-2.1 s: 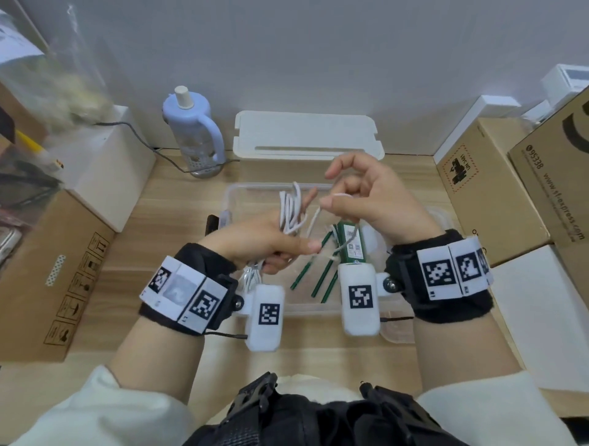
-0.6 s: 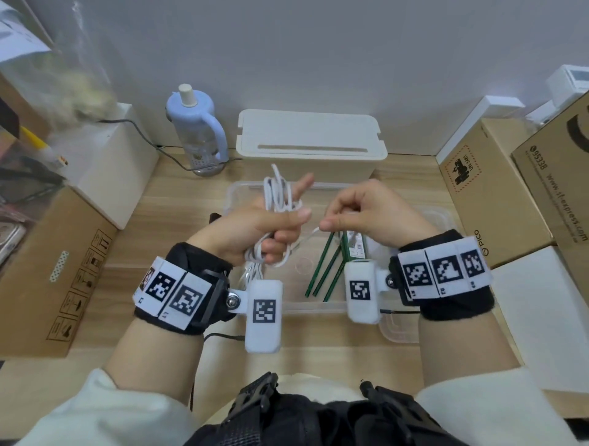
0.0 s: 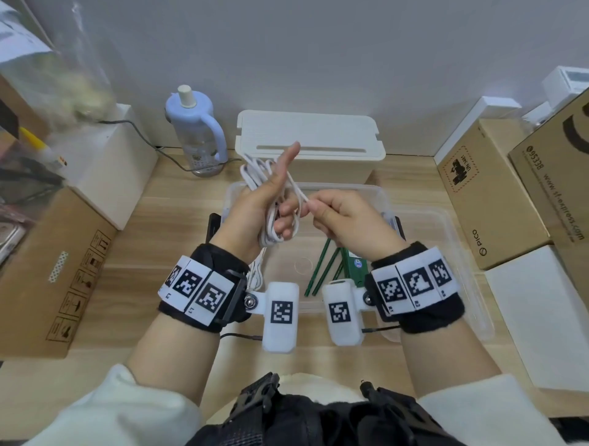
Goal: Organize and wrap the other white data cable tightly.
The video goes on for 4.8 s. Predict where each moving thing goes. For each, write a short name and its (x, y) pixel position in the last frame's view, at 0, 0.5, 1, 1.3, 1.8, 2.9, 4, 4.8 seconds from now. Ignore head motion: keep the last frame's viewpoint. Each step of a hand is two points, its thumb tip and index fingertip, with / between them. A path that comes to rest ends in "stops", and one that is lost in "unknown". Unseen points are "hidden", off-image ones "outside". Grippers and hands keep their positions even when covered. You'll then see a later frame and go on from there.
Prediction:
white data cable: (270, 195) (272, 197) (312, 216) (326, 209) (324, 194) (253, 197) (275, 199) (277, 191)
white zip tie: hidden hidden hidden hidden hidden (331, 209) (302, 217) (308, 196)
left hand: (287, 164)/(304, 146) (299, 189)/(301, 167) (342, 248)/(341, 232) (340, 223)/(350, 209) (337, 218)/(339, 187) (276, 192)/(264, 197) (304, 214)/(302, 219) (303, 202)/(295, 217)
right hand: (307, 200)/(299, 216) (288, 211)/(304, 241) (309, 210)/(300, 188) (333, 164)/(332, 178) (323, 149)/(324, 158) (327, 199)/(319, 195) (293, 229)/(316, 226) (293, 241)/(295, 242)

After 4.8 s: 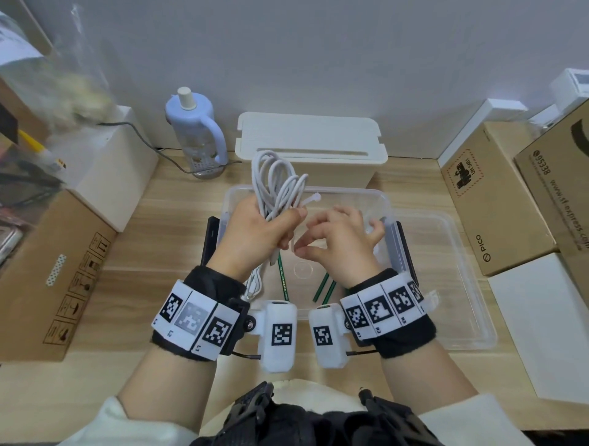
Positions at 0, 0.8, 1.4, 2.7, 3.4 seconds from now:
white data cable: (274, 198) (274, 196) (274, 196) (322, 196) (291, 188)
white zip tie: (306, 202) (289, 228) (296, 257) (319, 232) (330, 225)
left hand: (301, 208)/(293, 225) (294, 207)/(292, 217) (288, 201)/(289, 203) (330, 229)/(319, 207) (305, 207)/(309, 213)
right hand: (292, 248)/(294, 249) (277, 244)/(283, 234) (291, 209)/(269, 247) (299, 217)/(296, 217) (316, 212)/(314, 223)

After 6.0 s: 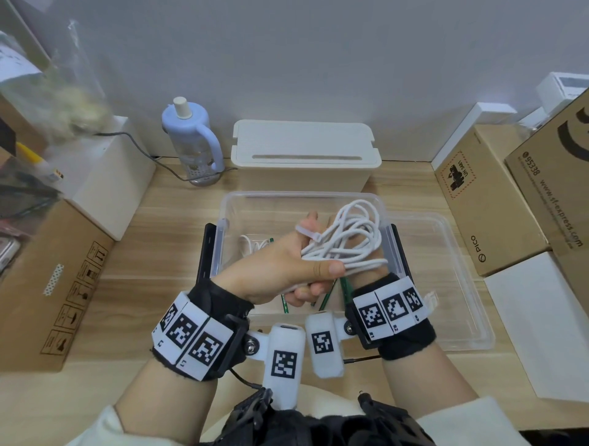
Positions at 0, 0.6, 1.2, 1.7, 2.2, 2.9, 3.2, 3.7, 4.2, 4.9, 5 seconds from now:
white data cable: (344, 241) (280, 197) (294, 195) (297, 194) (301, 200) (290, 216) (287, 210) (291, 199) (297, 199) stops
white zip tie: hidden hidden (303, 217) (298, 219) (291, 222) (291, 212) (290, 207) (318, 197) (315, 198) (311, 200) (310, 201)
left hand: (347, 270)/(353, 247) (299, 210)/(297, 213) (301, 220)/(303, 224) (304, 220)/(307, 212) (302, 229)/(307, 224) (296, 207)/(291, 163) (314, 211)/(314, 201) (285, 192)/(300, 203) (308, 202)/(316, 216) (295, 191)/(305, 206) (295, 192)/(304, 208)

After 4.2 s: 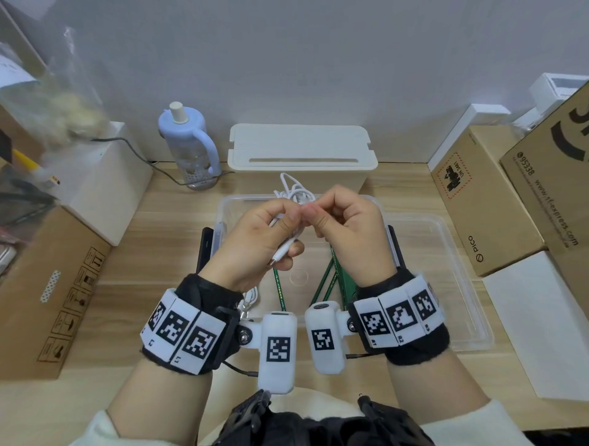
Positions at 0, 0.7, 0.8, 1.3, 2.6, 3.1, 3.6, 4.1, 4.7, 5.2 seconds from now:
white data cable: (293, 202) (295, 202) (295, 202) (297, 202) (301, 204) (300, 205) (299, 205) (300, 203) (282, 187) (272, 192)
white zip tie: (311, 201) (307, 203) (305, 204) (303, 205) (300, 211) (301, 210) (298, 211) (303, 215) (307, 209) (302, 206)
left hand: (303, 205)/(312, 219) (290, 195)/(301, 209) (290, 196)/(299, 211) (289, 194)/(294, 210) (293, 201)/(299, 217) (292, 198)/(298, 217) (290, 199)/(299, 216) (301, 206)/(303, 224) (301, 208)/(299, 212) (283, 203)/(278, 181)
right hand: (300, 205)/(306, 214) (320, 205)/(329, 209) (320, 208)/(327, 210) (317, 211)/(323, 212) (316, 216)/(320, 217) (316, 214)/(321, 214) (315, 216)/(320, 216) (305, 220)/(313, 215) (310, 205)/(318, 217) (319, 202)/(331, 213)

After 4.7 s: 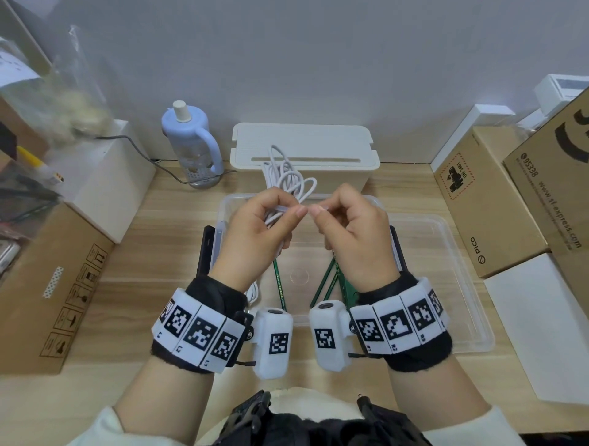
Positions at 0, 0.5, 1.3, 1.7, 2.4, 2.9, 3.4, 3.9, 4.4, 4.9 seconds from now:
white data cable: (283, 186) (274, 191) (291, 190) (299, 215) (299, 199) (310, 203) (317, 194) (319, 200) (323, 193) (314, 190)
white zip tie: (308, 208) (303, 205) (304, 217) (333, 190) (309, 206) (301, 211) (311, 197) (311, 204) (317, 195) (309, 190)
left hand: (302, 207)/(300, 211) (285, 202)/(280, 180) (298, 200)/(301, 198) (310, 221)/(311, 224) (281, 184)/(317, 195) (321, 233)/(322, 212) (320, 211)/(317, 199) (321, 221)/(318, 206) (324, 212)/(326, 191) (301, 188)/(308, 183)
right hand: (312, 204)/(319, 216) (320, 202)/(332, 212) (320, 206)/(302, 223) (345, 199)/(335, 239) (339, 183)/(323, 215) (312, 206)/(311, 210) (323, 192)/(331, 195) (319, 205)/(326, 205) (324, 211)/(333, 198) (311, 203)/(329, 179)

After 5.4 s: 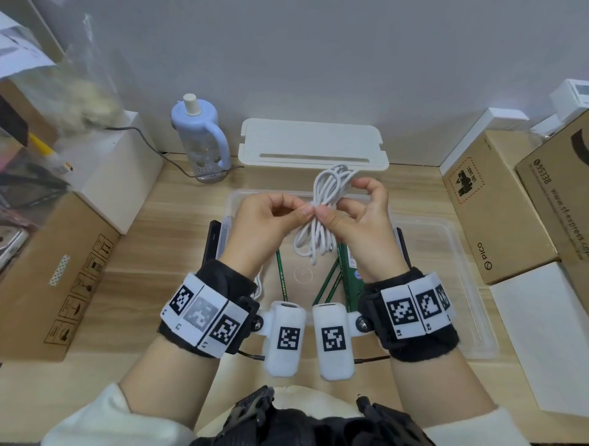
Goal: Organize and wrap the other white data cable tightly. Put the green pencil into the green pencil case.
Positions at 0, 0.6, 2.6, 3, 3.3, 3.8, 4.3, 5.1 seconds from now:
white data cable: (322, 210) (327, 219) (361, 237) (364, 234) (364, 234) (368, 233) (338, 253) (284, 255)
white zip tie: (314, 209) (317, 218) (350, 236) (353, 234) (353, 234) (356, 232) hidden hidden
bunch of green pencils: (318, 279) (318, 279) (318, 279) (328, 281) (336, 283) (334, 245) (298, 211) (265, 232)
left hand: (312, 207)/(313, 211) (297, 216)/(295, 227) (321, 263)/(319, 253) unknown
right hand: (316, 209)/(349, 180) (322, 214)/(353, 195) (347, 234)/(364, 212) (354, 230)/(368, 212) (353, 232)/(368, 212) (356, 231)/(373, 210) (325, 254)/(333, 227) (335, 257)/(341, 250)

